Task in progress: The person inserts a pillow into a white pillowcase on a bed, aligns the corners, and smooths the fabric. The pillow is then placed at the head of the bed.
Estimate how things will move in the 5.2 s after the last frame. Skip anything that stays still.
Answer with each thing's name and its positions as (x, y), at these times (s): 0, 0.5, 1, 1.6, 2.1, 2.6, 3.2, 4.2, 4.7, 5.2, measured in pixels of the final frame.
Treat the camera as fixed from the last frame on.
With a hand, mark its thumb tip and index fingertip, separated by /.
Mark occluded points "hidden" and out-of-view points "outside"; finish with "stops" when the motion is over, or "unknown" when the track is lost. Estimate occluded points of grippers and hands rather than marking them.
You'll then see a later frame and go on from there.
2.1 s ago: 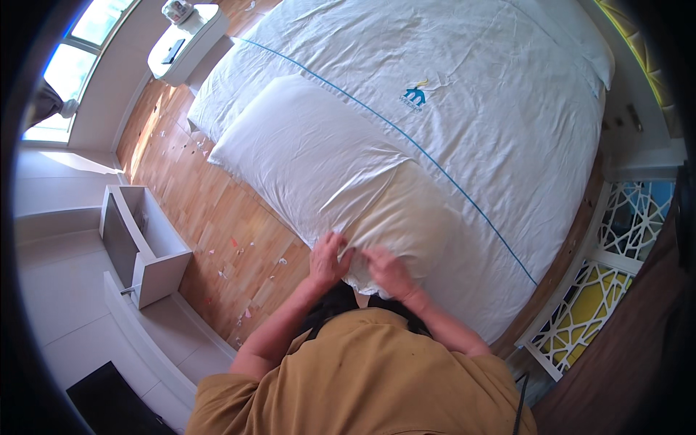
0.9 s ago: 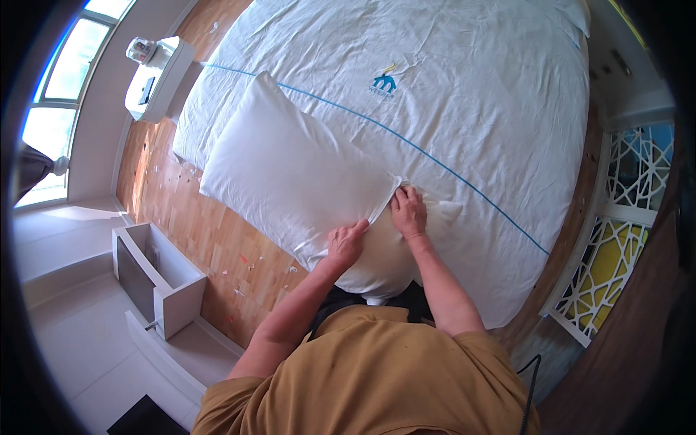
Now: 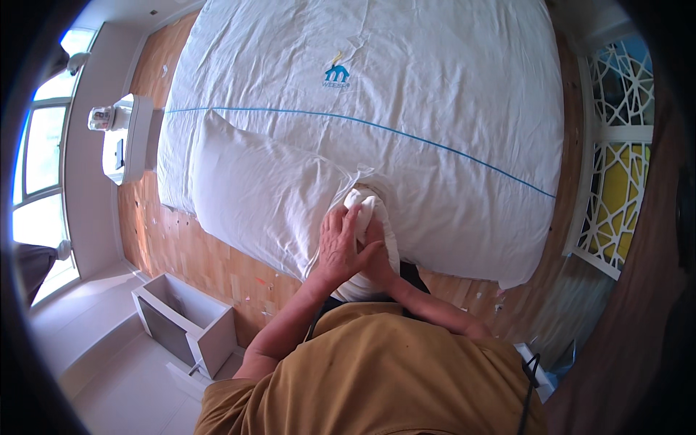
white pillowcase: (277, 201) (274, 200) (271, 199) (267, 195) (266, 195) (261, 182) (266, 185) (277, 192) (278, 195) (282, 191)
cream pillow: (359, 239) (360, 244) (355, 245) (353, 241) (358, 210) (353, 183) (358, 193) (367, 208) (369, 208) (372, 222)
left hand: (373, 241)/(355, 206) (349, 239)/(353, 221) (341, 240)/(351, 223) (350, 178)/(359, 165) (376, 272)/(390, 247) (366, 187)/(375, 177) (368, 221)/(390, 209) (365, 268)/(372, 261) (372, 270)/(375, 263) (399, 206)/(413, 176)
right hand: (351, 242)/(366, 214) (388, 221)/(387, 210) (386, 207)/(388, 206) (386, 250)/(390, 248) (380, 222)/(391, 216) (397, 202)/(405, 198) (399, 231)/(404, 228) (399, 234)/(403, 230) (399, 236)/(396, 229) (401, 219)/(403, 220)

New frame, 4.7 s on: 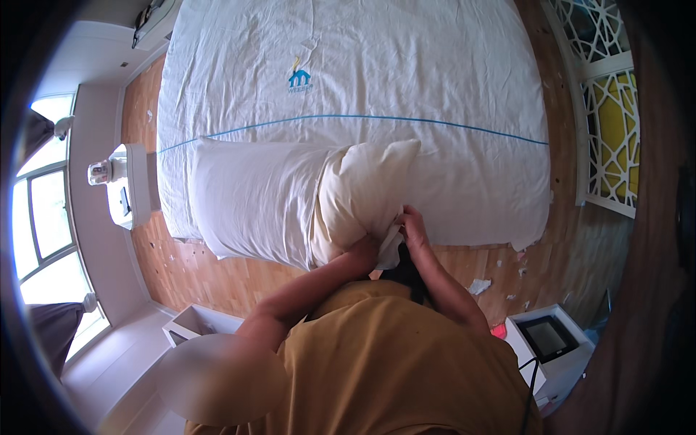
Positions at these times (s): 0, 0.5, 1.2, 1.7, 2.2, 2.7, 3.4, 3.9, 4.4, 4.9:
white pillowcase: (272, 202) (271, 196) (273, 203) (274, 200) (278, 201) (277, 200) (285, 200) stops
cream pillow: (361, 196) (359, 207) (339, 224) (340, 218) (339, 222) (344, 217) (348, 216) (347, 217) stops
left hand: (376, 256)/(378, 249) (382, 186)/(389, 153) (372, 229)/(372, 210) (375, 206)/(365, 192) (387, 190)/(374, 171) (393, 189)/(386, 178) (396, 211)/(403, 190) (400, 204)/(395, 190) (389, 197)/(385, 176) (392, 190)/(387, 174)
right hand: (395, 217)/(391, 211) (394, 200)/(396, 201) (369, 203)/(370, 196) (376, 186)/(381, 180) (369, 207)/(368, 198) (389, 196)/(383, 181) (386, 181)/(387, 172) (378, 193)/(376, 183) (399, 219)/(399, 209) (393, 163)/(395, 160)

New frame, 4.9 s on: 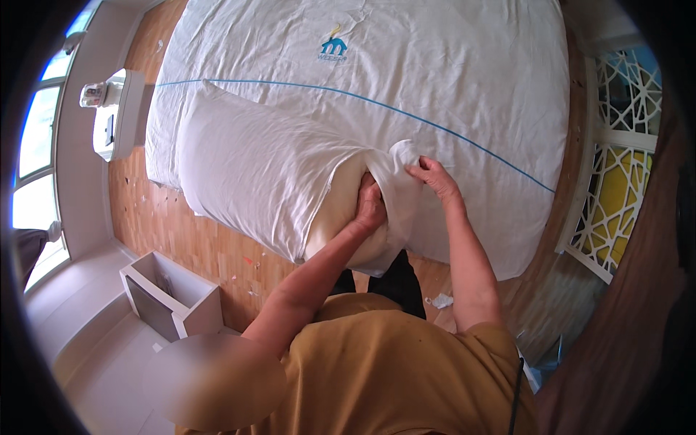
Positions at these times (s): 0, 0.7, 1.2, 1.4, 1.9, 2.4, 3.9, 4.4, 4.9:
white pillowcase: (285, 172) (285, 173) (285, 175) (281, 177) (289, 176) (292, 175) (280, 196) (332, 188) (416, 171)
cream pillow: (340, 207) (338, 207) (338, 208) (332, 206) (341, 201) (343, 199) (315, 192) (388, 194) (488, 157)
left hand: (399, 193)/(399, 175) (393, 187)/(390, 170) (397, 193)/(393, 171) (391, 191)/(389, 171) (400, 186)/(401, 168) (410, 192)/(410, 171) (301, 257)/(299, 259) (385, 258)/(380, 257) (485, 188)/(480, 185)
right hand: (408, 165)/(408, 162) (402, 202)/(415, 197) (411, 209)/(414, 210) (402, 219)/(405, 221) (402, 215)/(403, 216) (432, 184)/(438, 175) (451, 139)/(446, 129) (511, 153)/(505, 142) (544, 184)/(540, 181)

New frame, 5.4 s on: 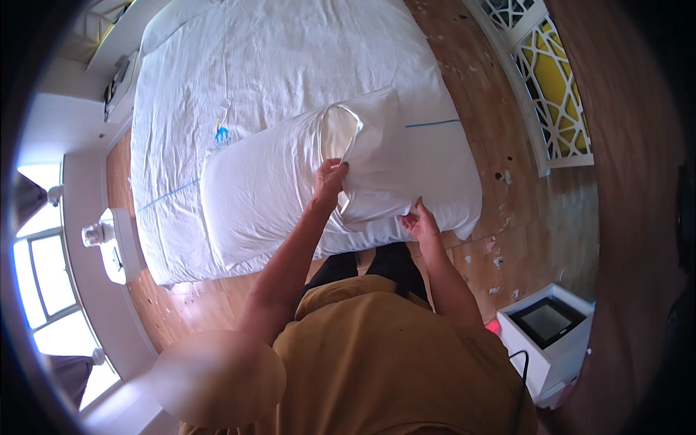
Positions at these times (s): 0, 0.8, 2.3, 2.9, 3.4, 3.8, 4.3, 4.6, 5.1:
white pillowcase: (296, 179) (288, 175) (300, 168) (300, 174) (303, 168) (308, 161) (306, 165) (305, 164) (301, 170)
cream pillow: (337, 141) (337, 146) (342, 166) (338, 151) (339, 140) (336, 159) (328, 165) (325, 167) (317, 174)
left hand: (346, 163)/(345, 163) (358, 174)/(364, 175) (371, 224)/(380, 222) (350, 187)/(354, 173) (375, 131)/(367, 141) (352, 130)/(356, 130) (341, 146)/(331, 146) (329, 129)/(321, 135) (330, 135)/(324, 138)
right hand: (417, 199)/(410, 203) (367, 194)/(374, 189) (382, 207)/(391, 198) (351, 182)/(354, 181) (333, 219)/(335, 218) (369, 190)/(370, 188) (353, 198)/(355, 172) (341, 217)/(351, 193) (349, 218)/(352, 203)

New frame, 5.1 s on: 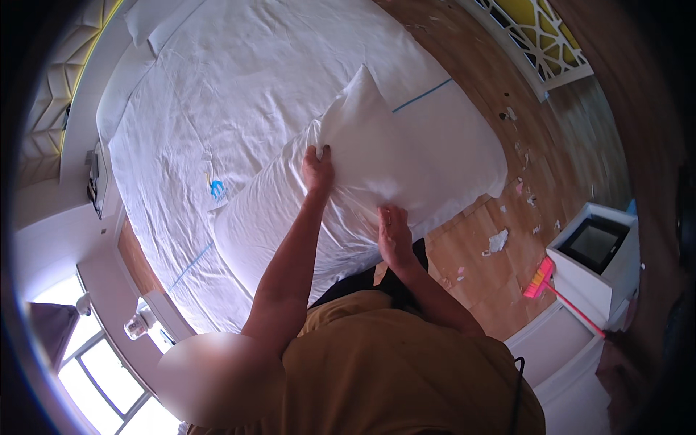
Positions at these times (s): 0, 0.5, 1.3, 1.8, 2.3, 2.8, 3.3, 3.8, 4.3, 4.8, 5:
cream pillow: (332, 194) (331, 197) (332, 181) (346, 196) (355, 193) (357, 196) (330, 188) (322, 201) (322, 199) (320, 201) (317, 201)
left hand: (328, 147)/(323, 153) (333, 149)/(325, 149) (342, 205)/(340, 183) (341, 185)/(344, 177) (342, 162)/(339, 161) (349, 219)/(351, 208) (381, 210)/(382, 209) (387, 200)/(384, 203) (400, 202)/(404, 186) (399, 207)/(397, 200) (400, 208)/(396, 206)
right hand: (383, 225)/(380, 210) (374, 225)/(371, 213) (351, 183)/(348, 157) (333, 166)/(327, 159) (362, 174)/(359, 165) (387, 205)/(391, 195) (374, 221)/(373, 215) (397, 225)/(387, 217) (347, 163)/(349, 153) (326, 138)/(328, 138) (329, 128)/(331, 129)

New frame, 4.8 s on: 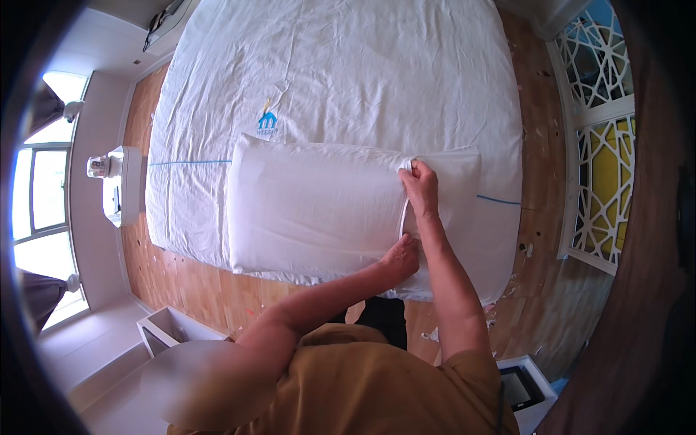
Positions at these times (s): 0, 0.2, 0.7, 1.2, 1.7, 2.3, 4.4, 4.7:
white pillowcase: (350, 212) (349, 212) (352, 211) (342, 214) (338, 210) (343, 218) (333, 222) (341, 217)
cream pillow: (350, 212) (349, 212) (352, 211) (342, 214) (338, 210) (343, 218) (333, 222) (341, 217)
left hand: (404, 266)/(407, 258) (405, 267)/(403, 263) (409, 264)/(408, 260) (406, 269)/(408, 266) (324, 181)/(317, 143) (298, 197)/(300, 169) (317, 236)/(299, 207) (295, 209)/(266, 185)
right hand: (402, 172)/(403, 173) (413, 168)/(413, 170) (420, 168)/(424, 166) (424, 219)/(429, 201) (441, 164)/(443, 147) (410, 186)/(420, 182) (431, 230)/(446, 211) (440, 231)/(455, 215)

